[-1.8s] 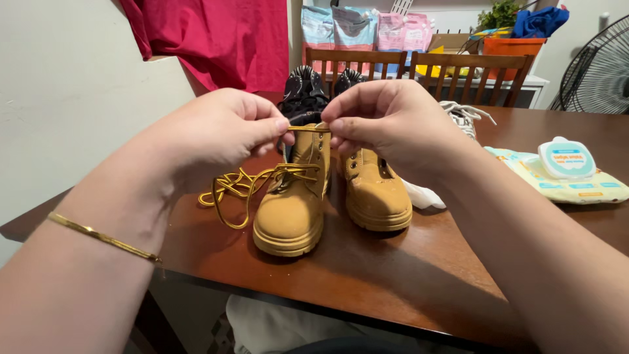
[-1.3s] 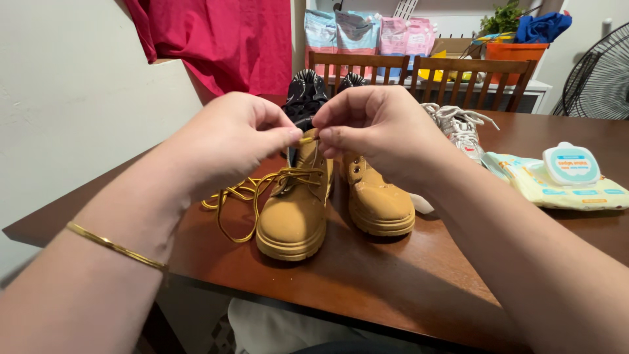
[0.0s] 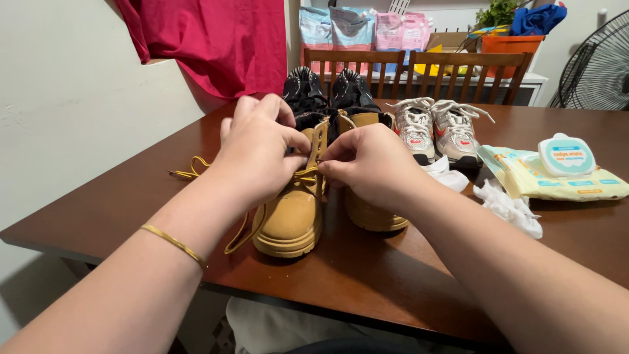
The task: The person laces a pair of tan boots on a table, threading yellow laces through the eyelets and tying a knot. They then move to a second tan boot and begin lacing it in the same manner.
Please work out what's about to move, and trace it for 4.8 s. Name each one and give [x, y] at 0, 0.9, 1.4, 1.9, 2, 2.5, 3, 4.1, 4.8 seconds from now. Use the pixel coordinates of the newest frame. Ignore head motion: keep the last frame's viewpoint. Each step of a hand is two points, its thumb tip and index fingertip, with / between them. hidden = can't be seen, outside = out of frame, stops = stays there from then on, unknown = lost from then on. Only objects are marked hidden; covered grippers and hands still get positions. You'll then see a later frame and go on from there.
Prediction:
tan work boot: [293, 205] [287, 198] [293, 196] [292, 189] stops
yellow bootlace: [306, 175] [305, 168] [301, 167] [296, 161] [297, 160] [296, 161] [296, 158] [294, 156] [302, 154]
left hand: [301, 165]/[305, 157] [282, 147]/[298, 140] [296, 139]/[288, 120] [265, 133]/[268, 117] [266, 134]/[261, 120] [271, 173]/[264, 167] [251, 134]/[243, 133] [223, 122]/[229, 112] [235, 105]/[229, 99]
right hand: [325, 170]/[327, 168] [493, 99]/[495, 103] [324, 166]/[328, 157] [352, 123]/[361, 126] [356, 127]/[364, 127] [323, 159]/[322, 148] [341, 149]/[342, 149] [293, 122]/[286, 118] [329, 107]/[328, 75]

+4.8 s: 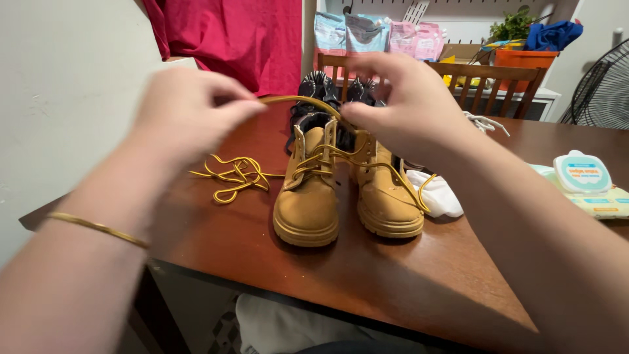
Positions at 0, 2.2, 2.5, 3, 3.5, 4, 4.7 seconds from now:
yellow bootlace: [318, 157] [341, 165] [337, 164] [329, 172] [312, 165] [309, 165] [315, 162]
left hand: [256, 106]/[250, 100] [306, 17]/[289, 21] [297, 41]/[275, 43] [321, 144]/[297, 155] [290, 147]/[293, 154] [287, 146]/[291, 150] [257, 139]/[256, 141]
right hand: [349, 112]/[349, 81] [359, 89]/[350, 96] [339, 93]/[334, 87] [323, 126]/[326, 123] [326, 140]/[326, 136] [322, 147]/[320, 147] [331, 131]/[319, 132]

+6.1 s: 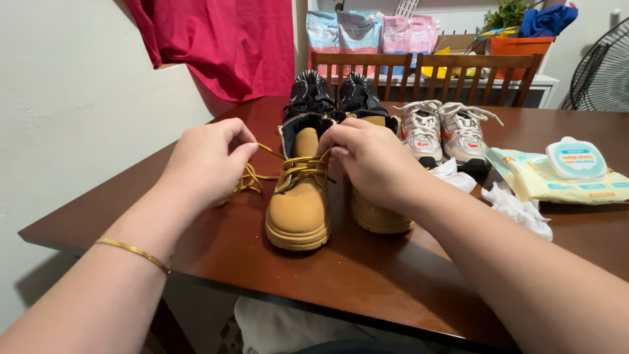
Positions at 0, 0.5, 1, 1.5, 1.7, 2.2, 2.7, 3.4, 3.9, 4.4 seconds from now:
yellow bootlace: [303, 166] [309, 170] [326, 172] [344, 168] [347, 173] [306, 163] [306, 162] [309, 166] [307, 169] [319, 179]
left hand: [255, 146]/[251, 147] [261, 140]/[265, 151] [319, 164]/[325, 180] [312, 156]/[323, 173] [322, 155]/[334, 161] [224, 119]/[226, 138] [232, 130]/[229, 147] [278, 113]/[277, 107] [296, 130]/[297, 121] [326, 149]/[328, 124]
right hand: [337, 153]/[325, 151] [349, 149]/[338, 122] [328, 135]/[325, 174] [337, 151]/[330, 173] [335, 151]/[330, 176] [367, 109]/[370, 132] [384, 113]/[384, 129] [372, 100]/[369, 119] [353, 127]/[345, 141] [343, 146]/[336, 156]

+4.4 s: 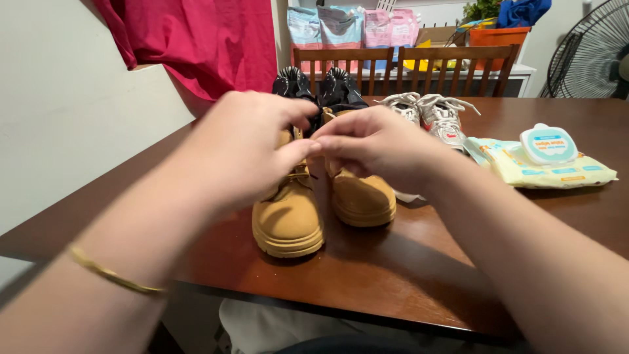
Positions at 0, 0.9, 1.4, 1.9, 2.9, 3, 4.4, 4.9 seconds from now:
yellow bootlace: [300, 176] [299, 172] [282, 171] [282, 171] [289, 170] [291, 168] [281, 161] [298, 162]
left hand: [305, 146]/[306, 120] [298, 161]/[302, 152] [267, 136]/[266, 135] [276, 135]/[275, 129] [292, 136]/[291, 139] [288, 131]/[288, 145] [260, 119]/[274, 115] [190, 123]/[198, 122]
right hand: [322, 142]/[316, 153] [314, 152]/[318, 170] [321, 149]/[314, 154] [321, 152]/[312, 147] [333, 133]/[332, 134] [374, 105]/[372, 107] [287, 153]/[275, 136] [338, 110]/[336, 109]

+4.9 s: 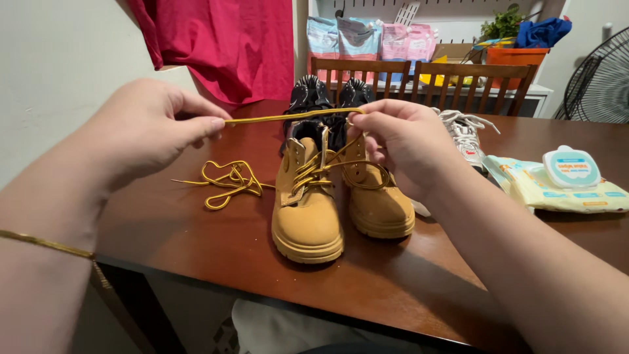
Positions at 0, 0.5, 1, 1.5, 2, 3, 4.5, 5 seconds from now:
yellow bootlace: [317, 169] [316, 166] [315, 167] [318, 170] [303, 173] [299, 166] [318, 166] [317, 179]
left hand: [217, 126]/[225, 125] [287, 123]/[281, 135] [305, 118]/[308, 140] [302, 152]/[284, 169] [284, 156]/[283, 166] [135, 93]/[127, 89] [291, 129]/[304, 147] [330, 157]/[336, 171]
right hand: [360, 120]/[358, 119] [347, 112]/[334, 85] [318, 128]/[310, 120] [322, 138]/[318, 131] [306, 156]/[300, 153] [341, 144]/[325, 149] [353, 90]/[347, 108] [345, 103]/[342, 127]

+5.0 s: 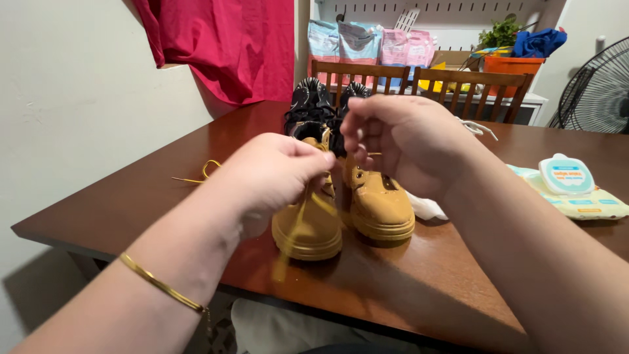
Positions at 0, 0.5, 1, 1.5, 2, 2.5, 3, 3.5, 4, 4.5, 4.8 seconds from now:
yellow bootlace: [320, 180] [338, 227] [310, 162] [312, 166] [314, 167] [314, 164] [320, 169] [307, 175] [300, 169] [310, 163] [310, 163]
left hand: [333, 159]/[339, 173] [346, 205]/[330, 205] [267, 151]/[271, 153] [294, 180]/[294, 189] [313, 123]/[321, 115] [316, 130]/[326, 128] [305, 201]/[313, 190] [320, 277]/[335, 264] [257, 157]/[262, 186] [236, 168]/[223, 204] [230, 168]/[220, 196]
right hand: [350, 106]/[347, 129] [335, 168]/[331, 171] [358, 139]/[350, 136] [351, 123]/[344, 120] [349, 113]/[330, 103] [346, 116]/[349, 146] [362, 129]/[362, 148] [318, 158]/[310, 173] [293, 199]/[324, 203] [351, 140]/[351, 156] [350, 130]/[347, 133]

